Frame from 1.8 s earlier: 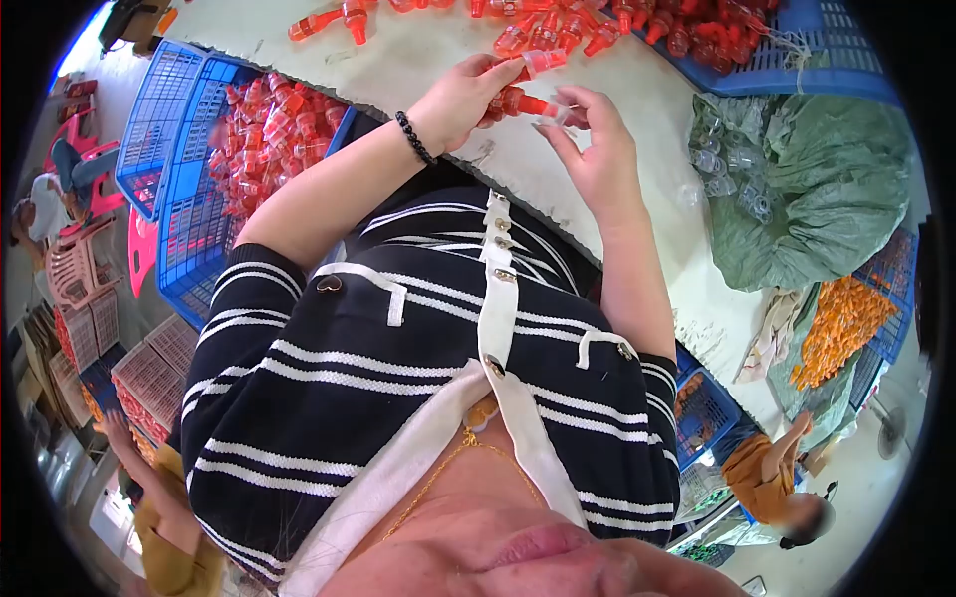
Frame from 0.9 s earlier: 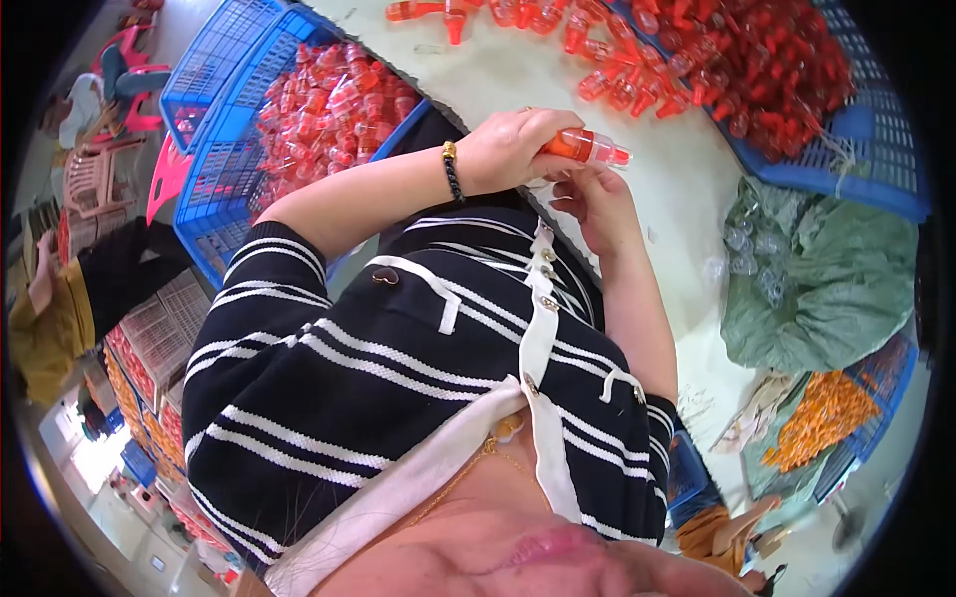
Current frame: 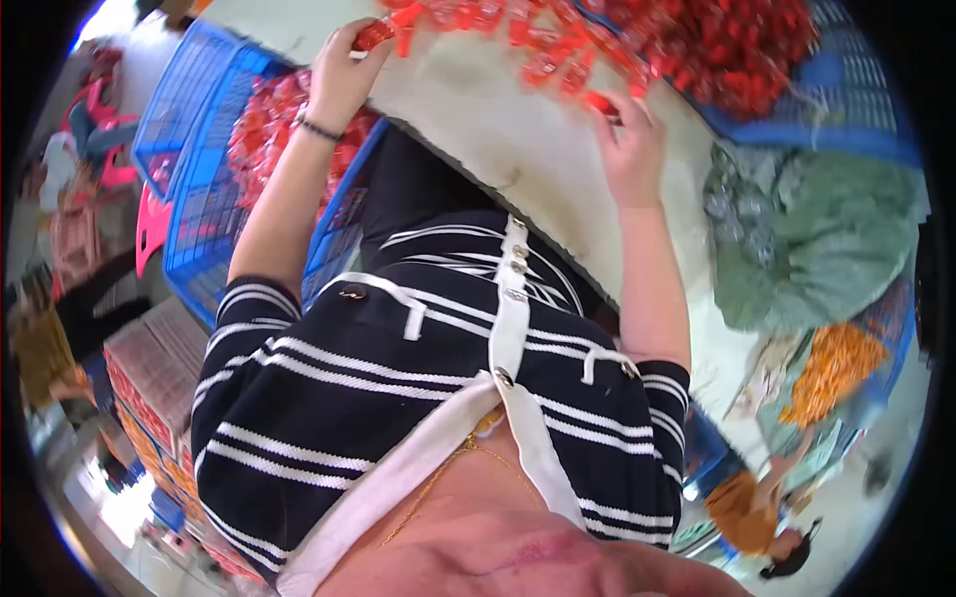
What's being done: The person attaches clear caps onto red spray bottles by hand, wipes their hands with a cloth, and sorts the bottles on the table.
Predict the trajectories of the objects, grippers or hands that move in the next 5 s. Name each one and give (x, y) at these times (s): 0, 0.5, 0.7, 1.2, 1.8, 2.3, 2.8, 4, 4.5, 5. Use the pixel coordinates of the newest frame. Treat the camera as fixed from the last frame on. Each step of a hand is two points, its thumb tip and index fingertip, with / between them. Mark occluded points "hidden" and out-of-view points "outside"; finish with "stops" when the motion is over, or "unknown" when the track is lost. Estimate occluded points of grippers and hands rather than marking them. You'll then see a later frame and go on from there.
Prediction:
red spray bottle: (373, 34) (557, 115) (556, 118) (561, 148) (563, 161) (549, 118) (543, 115) (531, 144) (306, 94) hidden
red spray bottle: (600, 103) (542, 146) (536, 146) (522, 167) (541, 197) (530, 146) (532, 148) hidden hidden hidden
clear plastic cap: hidden hidden (697, 244) (600, 158) (594, 173) (574, 117) (574, 114) (567, 136) (321, 73) hidden
left hand: (383, 39)/(376, 24) (543, 111)/(557, 118) (541, 108)/(553, 125) (549, 121)/(552, 157) (566, 170)/(565, 156) (542, 103)/(547, 121) (547, 107)/(550, 120) (529, 156)/(526, 107) (336, 117)/(304, 80) (405, 72)/(368, 29)
right hand: (593, 113)/(598, 97) (670, 208)/(693, 196) (683, 232)/(707, 223) (579, 171)/(596, 136) (586, 183)/(598, 154) (713, 210)/(722, 192) (552, 169)/(567, 138) (546, 143)/(514, 164) (531, 146)/(504, 157) (523, 159)/(515, 156)

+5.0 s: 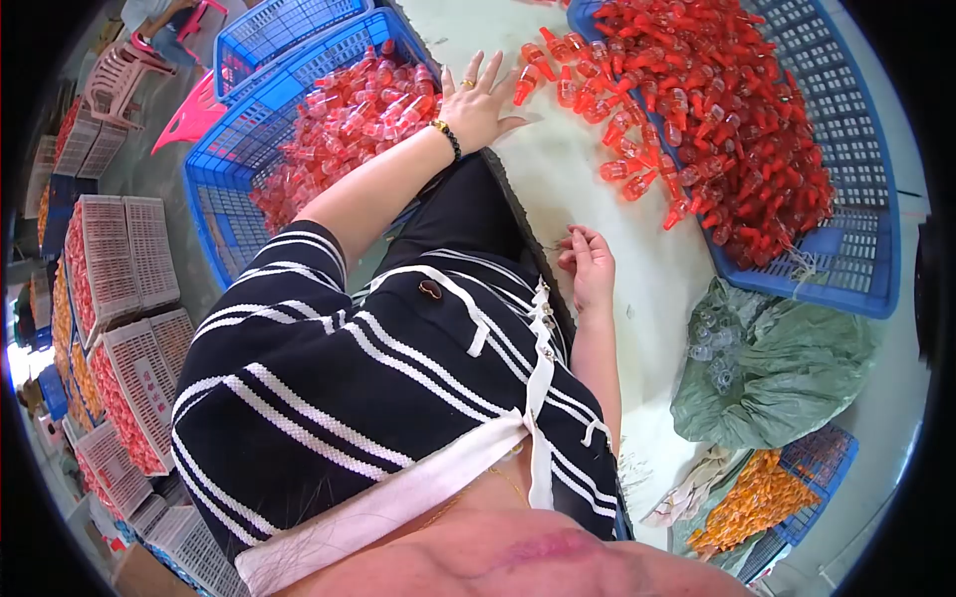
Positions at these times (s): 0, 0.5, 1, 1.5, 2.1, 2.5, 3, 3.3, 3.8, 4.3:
left hand: (522, 121)/(516, 71) (431, 14)/(514, 14) (424, 42)/(467, 53) (575, 106)/(548, 19) (570, 219)/(567, 189) (493, 31)/outside unknown
right hand: (577, 235)/(569, 230) (669, 197)/(650, 153) unknown

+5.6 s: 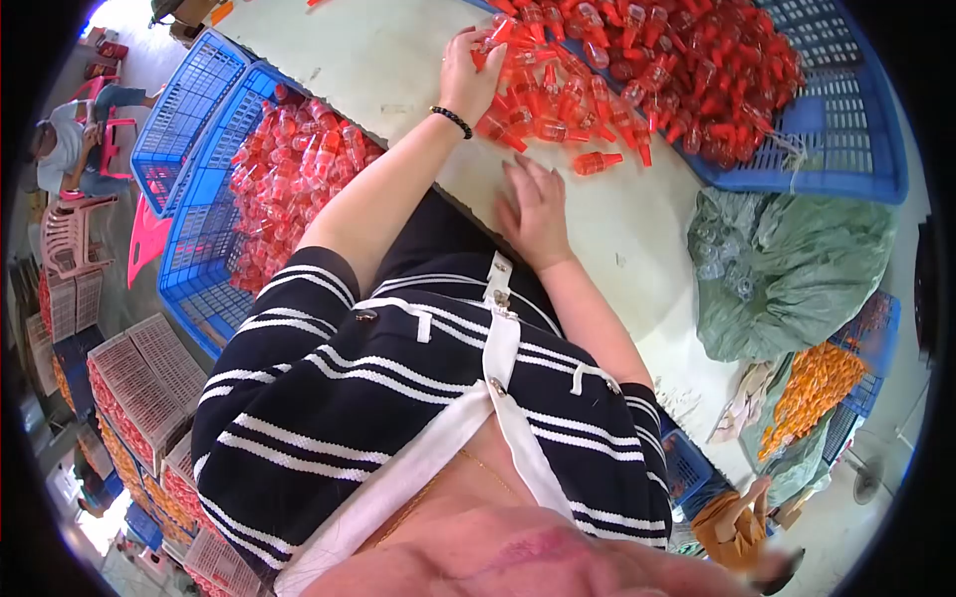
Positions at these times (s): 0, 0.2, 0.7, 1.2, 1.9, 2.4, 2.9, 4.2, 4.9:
red spray bottle: (482, 57) (478, 78) (532, 164) (537, 172) (520, 186) (518, 186) (520, 188) (512, 189) (512, 187)
red spray bottle: (497, 133) (497, 133) (526, 195) (516, 196) (508, 206) (507, 210) (507, 209) (499, 211) (497, 211)
clear plastic cap: hidden hidden hidden (708, 255) (601, 163) (633, 196) (645, 203) hidden (623, 195)
left hand: (500, 50)/(481, 37) (488, 86)/(474, 66) (530, 154)/(533, 150) (518, 155)/(531, 167) (519, 171)/(527, 182) (517, 177)/(525, 187) (517, 174)/(526, 182) (509, 178)/(518, 182) (507, 177)/(516, 180)
right hand: (500, 203)/(502, 167) (508, 167)/(521, 139) (548, 212)/(555, 191) (701, 249)/(717, 252) (593, 169)/(617, 150) (625, 197)/(644, 181) (638, 202)/(653, 192) (617, 198)/(618, 181) (609, 193)/(626, 181)

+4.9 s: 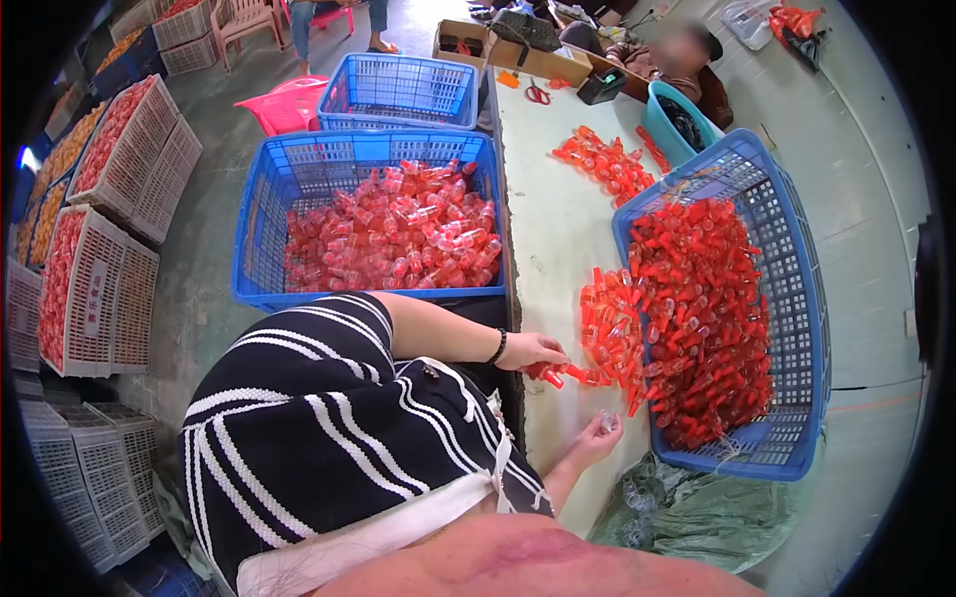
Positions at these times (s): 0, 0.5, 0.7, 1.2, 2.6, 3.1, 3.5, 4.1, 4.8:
red spray bottle: (562, 367) (545, 251) (572, 312) (597, 344) (580, 295) (582, 307) (585, 333) (545, 258) hidden
red spray bottle: (542, 373) (528, 264) (558, 325) (575, 357) (562, 317) (570, 333) (554, 313) (527, 280) hidden
clear plastic cap: (608, 422) (612, 423) (623, 392) (608, 358) (595, 304) (597, 318) (602, 340) (556, 269) hidden
left hand: (567, 360)/(566, 366) (546, 245)/(552, 257) (576, 305)/(578, 319) (602, 336)/(597, 343) (586, 292)/(576, 287) (590, 307)/(580, 296) (585, 339)/(593, 320) (547, 270)/(549, 251) (594, 349)/(616, 340)
right hand: (601, 415)/(615, 415) (606, 422)/(621, 421) (614, 394)/(631, 387) (599, 357)/(612, 348) (567, 346)/(600, 330) (567, 340)/(586, 329) (575, 341)/(556, 335) (592, 364)/(601, 354) (593, 397)/(603, 392)

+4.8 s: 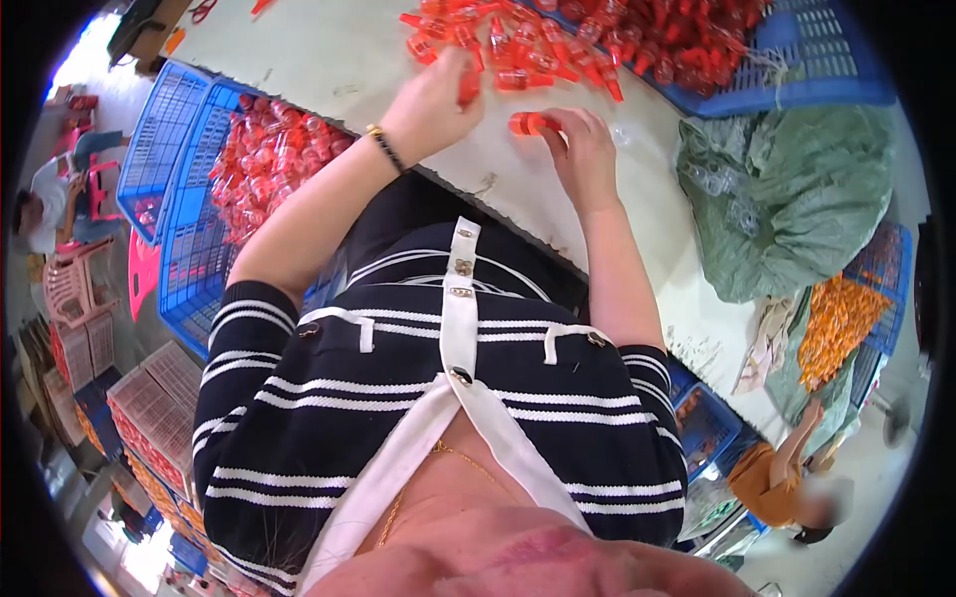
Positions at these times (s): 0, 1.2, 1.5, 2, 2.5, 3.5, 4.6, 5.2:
red spray bottle: (532, 124) (474, 155) (498, 164) (468, 127) (456, 123) hidden hidden hidden
red spray bottle: (469, 84) (483, 113) (500, 123) (470, 89) (456, 85) (408, 131) hidden hidden
clear plastic cap: (620, 136) (521, 113) (541, 128) (490, 78) (488, 74) (435, 108) hidden hidden
left hand: (477, 91)/(487, 56) (485, 113)/(490, 121) (503, 132)/(498, 113) (459, 86)/(467, 99) (464, 81)/(460, 93) (420, 155)/(399, 117) unknown
right hand: (544, 131)/(547, 117) (505, 129)/(511, 104) (531, 137)/(538, 117) (692, 170)/(703, 160) (485, 137)/(488, 104) (425, 137)/(409, 152) (441, 159)/(434, 152) (440, 154)/(431, 149)

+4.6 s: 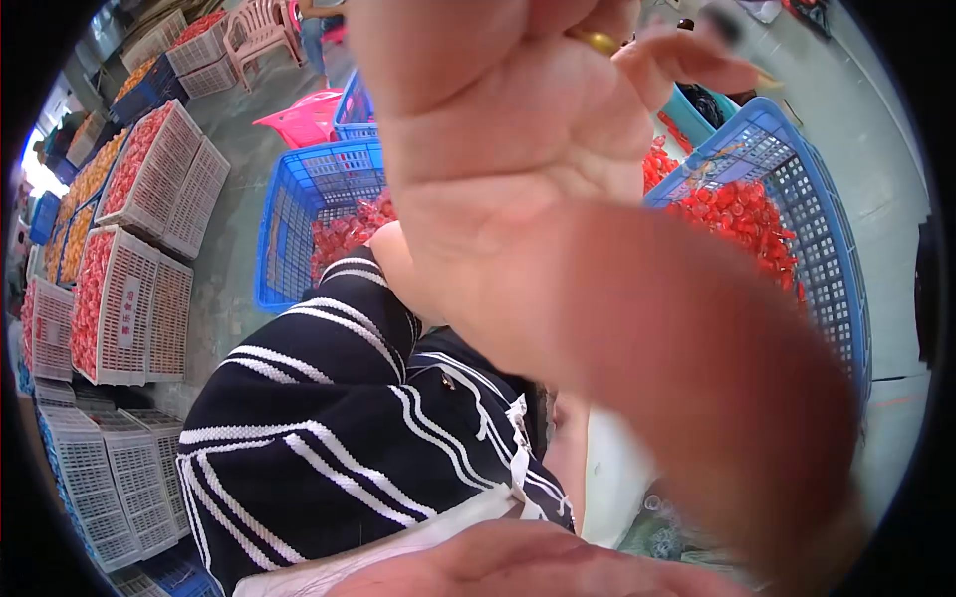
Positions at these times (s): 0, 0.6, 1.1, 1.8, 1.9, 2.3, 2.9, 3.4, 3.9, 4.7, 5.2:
left hand: (654, 185)/outside (725, 167)/(754, 54) (674, 90)/(695, 96) (628, 141)/(642, 170) (609, 147)/(621, 172) (606, 184)/(607, 208) (562, 196)/(570, 221) (555, 140)/(566, 171) (521, 157)/(564, 182) (576, 297)/(575, 305) (627, 161)/(617, 116)
right hand: (559, 358)/(558, 350) (565, 356)/(561, 347) (568, 359)/(565, 349) (571, 363)/(567, 352) (570, 366)/(565, 355) (568, 364)/(563, 353) (590, 367)/(583, 350) (632, 383)/(615, 346) (677, 384)/(656, 323) (611, 367)/(594, 336) (605, 367)/(591, 339)

